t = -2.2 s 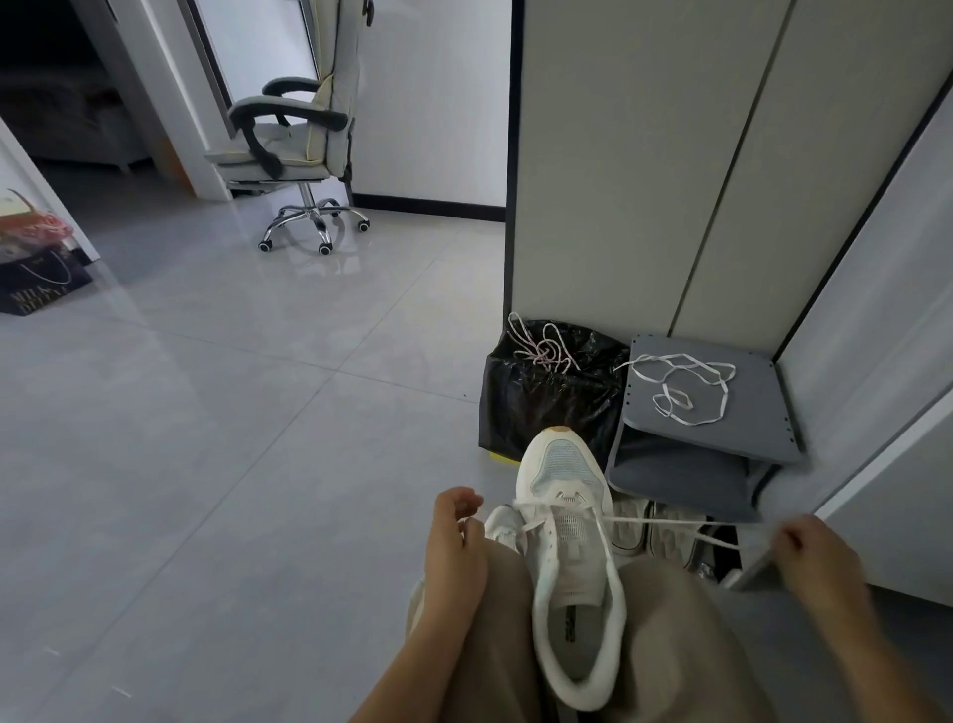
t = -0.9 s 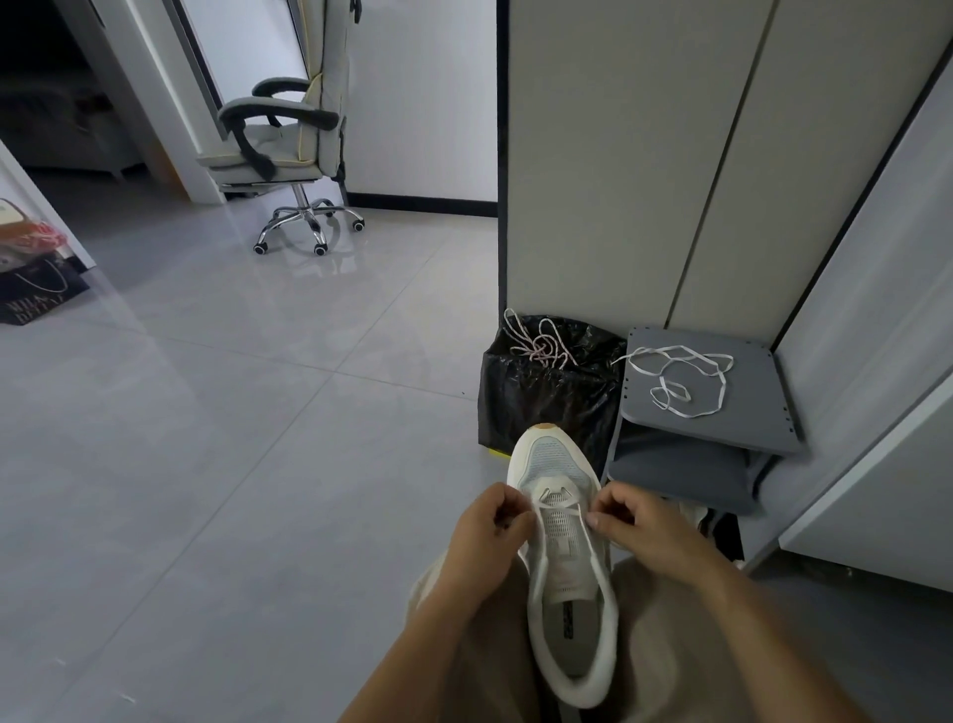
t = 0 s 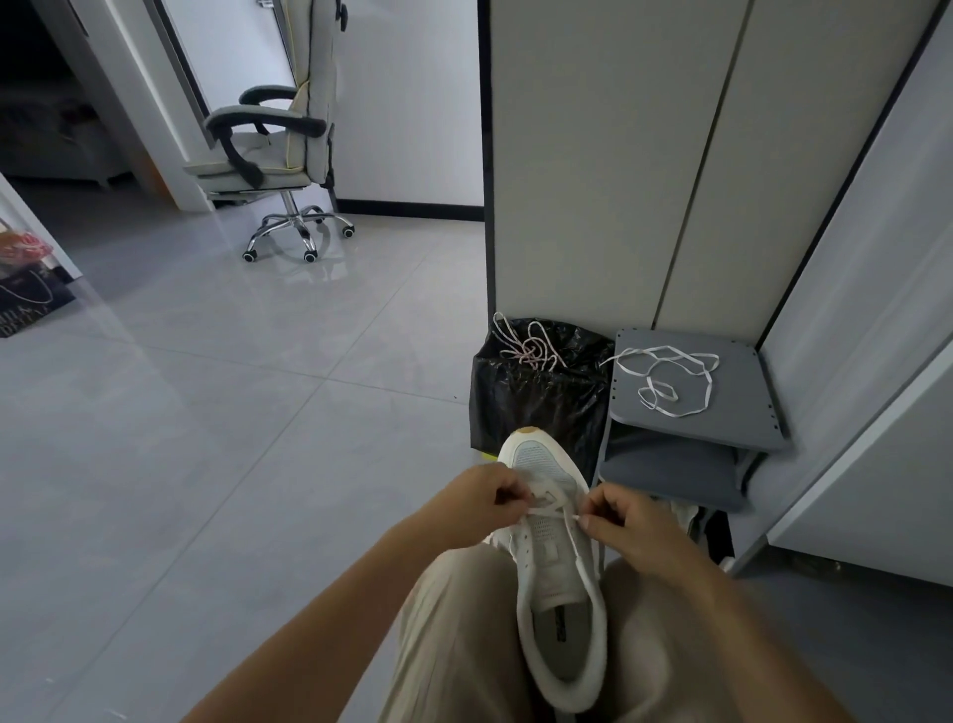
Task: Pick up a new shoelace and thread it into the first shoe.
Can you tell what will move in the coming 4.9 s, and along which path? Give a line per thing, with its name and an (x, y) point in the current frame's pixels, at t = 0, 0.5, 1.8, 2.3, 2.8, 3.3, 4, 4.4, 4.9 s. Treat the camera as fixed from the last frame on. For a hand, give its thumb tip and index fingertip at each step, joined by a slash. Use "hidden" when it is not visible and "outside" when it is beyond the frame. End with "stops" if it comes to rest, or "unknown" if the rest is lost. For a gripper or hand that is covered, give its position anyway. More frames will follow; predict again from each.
flat white shoelace: (554, 508) (555, 505) (558, 504) (588, 513) (562, 484) (581, 475) (564, 443) (604, 454) (534, 530)
left hand: (527, 496)/(529, 497) (529, 501)/(526, 507) (532, 488)/(534, 493) (517, 520)/(515, 533) (529, 479)/(528, 489) (512, 517)/(502, 504) (490, 450)/(497, 452) (548, 546)/(513, 529) (518, 549)/(539, 524)
right hand: (575, 518)/(580, 523) (580, 515)/(583, 520) (581, 517)/(585, 528) (626, 507)/(618, 518) (598, 481)/(598, 499) (671, 427)/(665, 439) (678, 421)/(663, 424) (773, 352)/(788, 337) (534, 534)/(525, 536)

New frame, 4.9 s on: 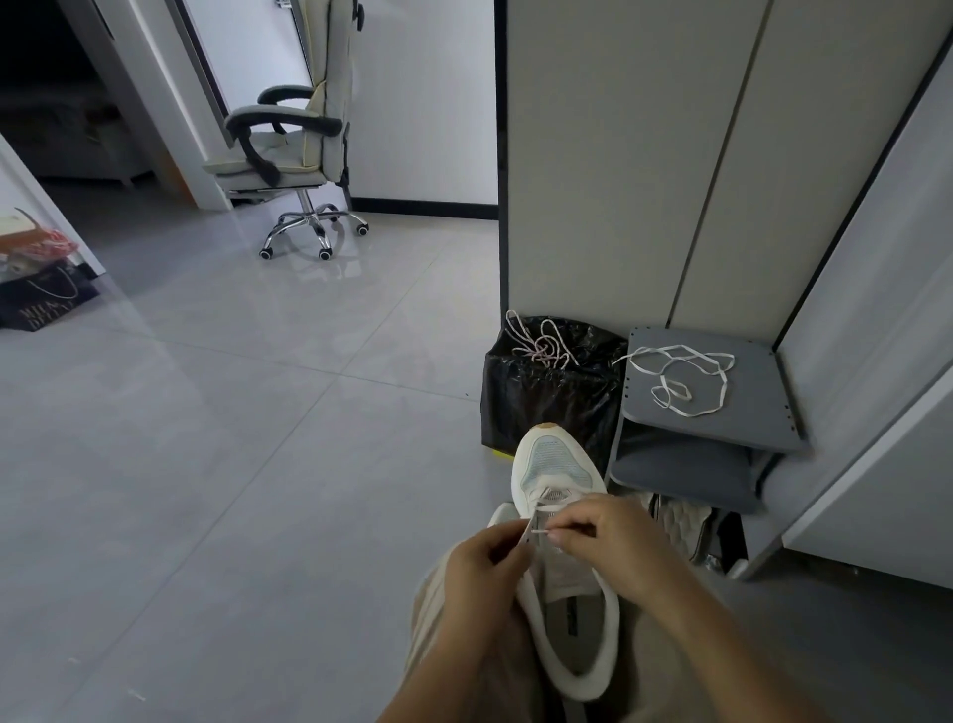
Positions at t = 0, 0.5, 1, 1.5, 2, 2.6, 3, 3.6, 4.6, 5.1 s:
flat white shoelace: (545, 525) (541, 512) (532, 517) (493, 537) (563, 513) (537, 516) (549, 503) (555, 510) (560, 462) (589, 488)
left hand: (529, 543)/(550, 518) (523, 546)/(545, 525) (510, 522)/(516, 531) (190, 619)/(201, 612) (526, 511)/(530, 509) (482, 537)/(500, 525) (531, 517)/(536, 517) (534, 522)/(530, 546) (444, 495)/(453, 500) (570, 441)/(576, 475)
right hand: (545, 528)/(536, 530) (544, 510)/(541, 522) (529, 513)/(524, 514) (596, 463)/(588, 449) (568, 512)/(566, 504) (580, 475)/(581, 483) (542, 521)/(536, 506) (570, 471)/(578, 476) (700, 401)/(693, 406) (521, 484)/(511, 506)

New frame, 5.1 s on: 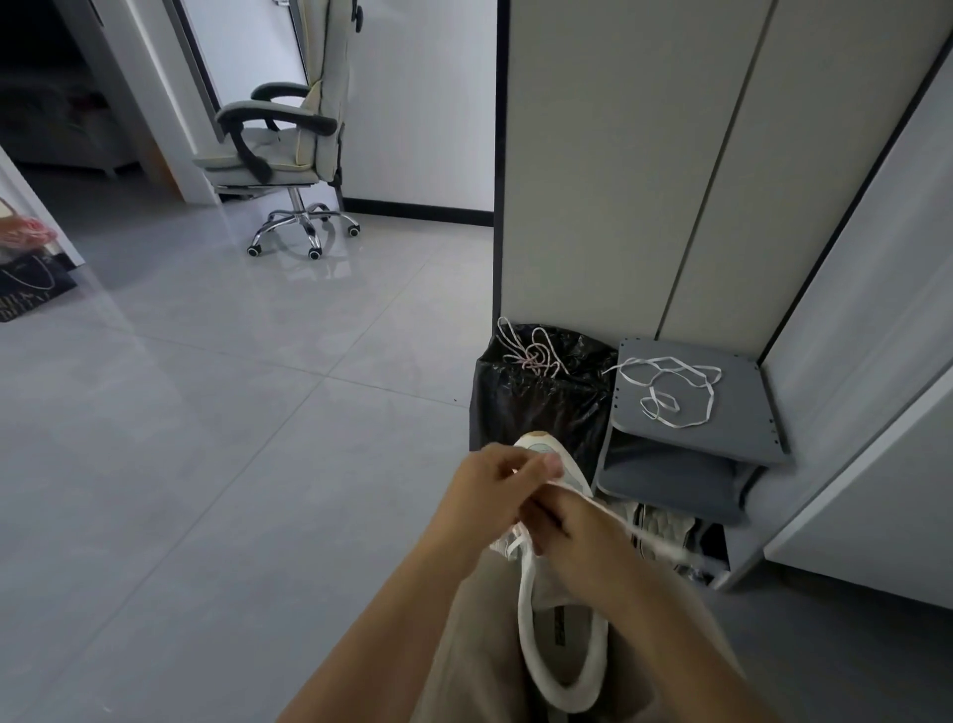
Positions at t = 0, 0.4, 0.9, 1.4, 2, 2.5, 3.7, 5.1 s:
white sneaker: (555, 596) (555, 596) (555, 596) (555, 596) (569, 570) (578, 571) (558, 556) (558, 558)
flat white shoelace: (584, 499) (585, 532) (532, 514) (553, 509) (564, 516) (573, 520) (552, 525) (566, 523)
left hand: (565, 451)/(571, 486) (555, 517)/(569, 510) (512, 516)/(516, 497) (556, 505)/(555, 506) (549, 508)/(549, 508) (561, 510)/(562, 513) (522, 557)/(525, 539) (524, 528)/(529, 537)

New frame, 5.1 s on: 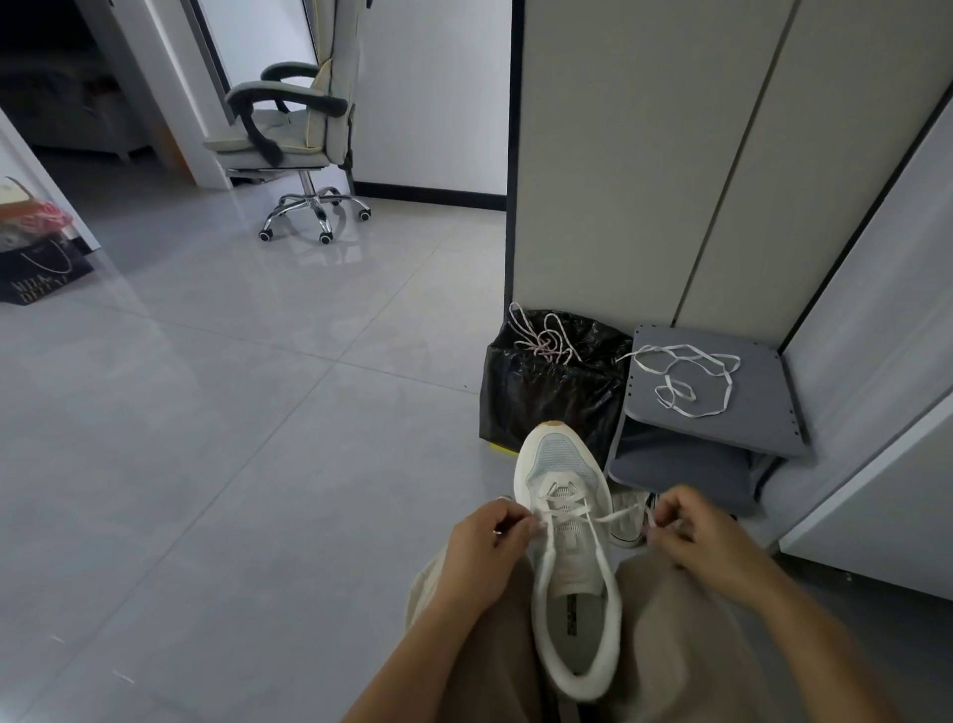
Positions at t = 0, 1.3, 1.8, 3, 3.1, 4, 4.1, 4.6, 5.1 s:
white sneaker: (570, 549) (571, 549) (576, 560) (576, 560) (576, 560) (576, 560) (589, 559) (576, 555) (573, 538)
flat white shoelace: (578, 513) (569, 508) (576, 517) (605, 531) (598, 513) (580, 504) (594, 511) (572, 513) (558, 516)
left hand: (534, 517)/(539, 526) (539, 492)/(536, 505) (516, 524)/(508, 530) (582, 469)/(594, 460) (586, 475)/(588, 463) (578, 505)/(568, 484) (580, 605)/(572, 538) (558, 571)/(559, 574) (595, 560)/(580, 569)
right hand: (645, 534)/(653, 528) (596, 513)/(607, 541) (625, 517)/(633, 542) (575, 473)/(560, 461) (604, 467)/(589, 473) (599, 502)/(598, 497) (607, 512)/(607, 505) (587, 532)/(593, 535) (567, 528)/(550, 512)

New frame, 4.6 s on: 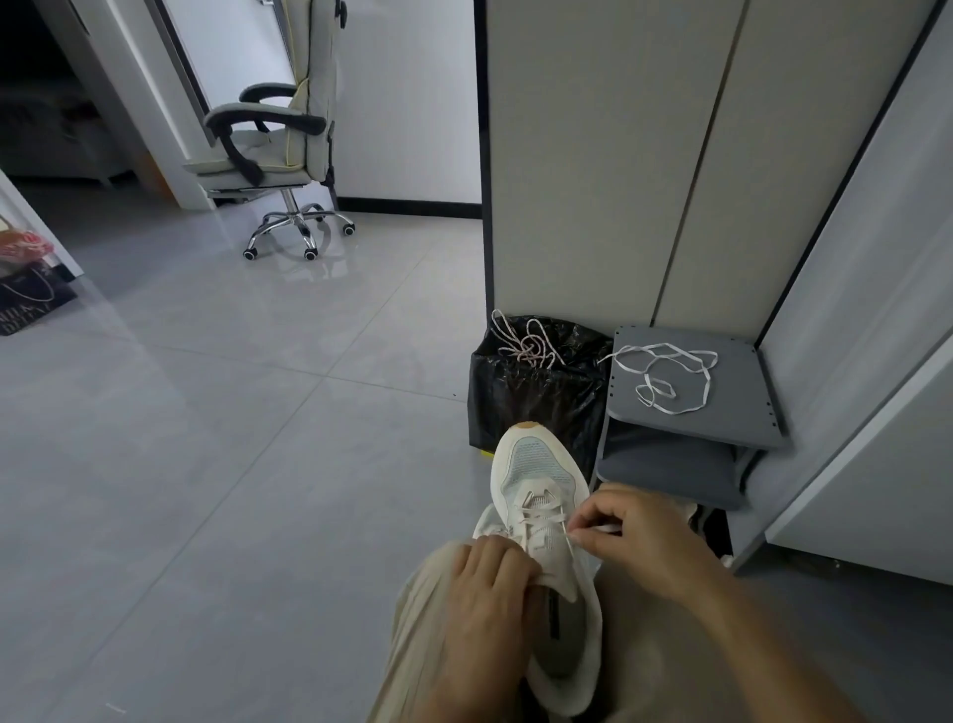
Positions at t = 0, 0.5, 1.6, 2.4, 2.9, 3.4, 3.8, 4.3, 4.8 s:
flat white shoelace: (548, 514) (535, 517) (544, 513) (522, 515) (525, 520) (541, 523) (515, 530) (518, 536) (538, 518)
left hand: (537, 571)/(538, 575) (569, 558)/(558, 569) (544, 512)/(544, 498) (481, 518)/(481, 525) (400, 531)/(401, 510) (516, 522)/(514, 513) (404, 530)/(399, 540) (430, 565)/(423, 547) (519, 527)/(516, 538)
right hand: (566, 532)/(570, 535) (545, 529)/(529, 514) (554, 558)/(540, 520) (574, 554)/(567, 531) (557, 535)/(565, 504) (576, 511)/(571, 499) (598, 499)/(588, 497) (563, 528)/(564, 511) (543, 519)/(546, 517)

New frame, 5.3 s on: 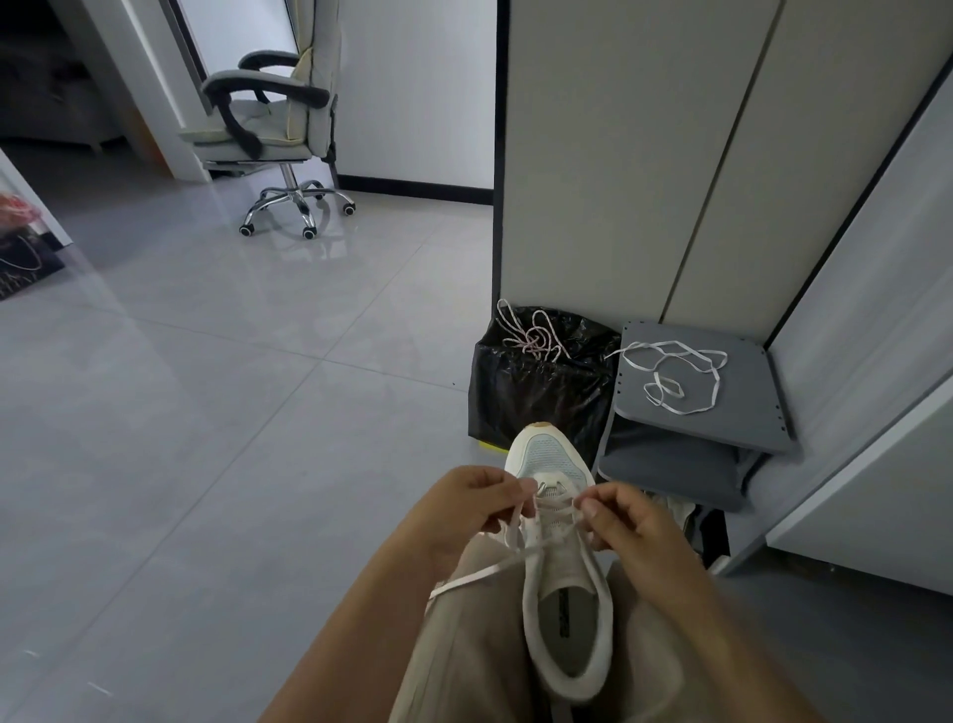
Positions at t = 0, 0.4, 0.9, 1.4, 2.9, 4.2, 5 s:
flat white shoelace: (542, 519) (536, 504) (555, 503) (520, 546) (555, 525) (562, 520) (564, 520)
left hand: (534, 484)/(534, 507) (500, 453)/(488, 438) (571, 510)/(572, 479) (556, 508)/(557, 479) (549, 531)/(553, 538) (552, 520)/(563, 527) (549, 515)/(560, 519)
right hand: (580, 505)/(570, 508) (549, 528)/(545, 534) (555, 492)/(558, 501) (529, 496)/(532, 488) (574, 568)/(574, 553) (572, 534)/(573, 525) (564, 529)/(567, 528)

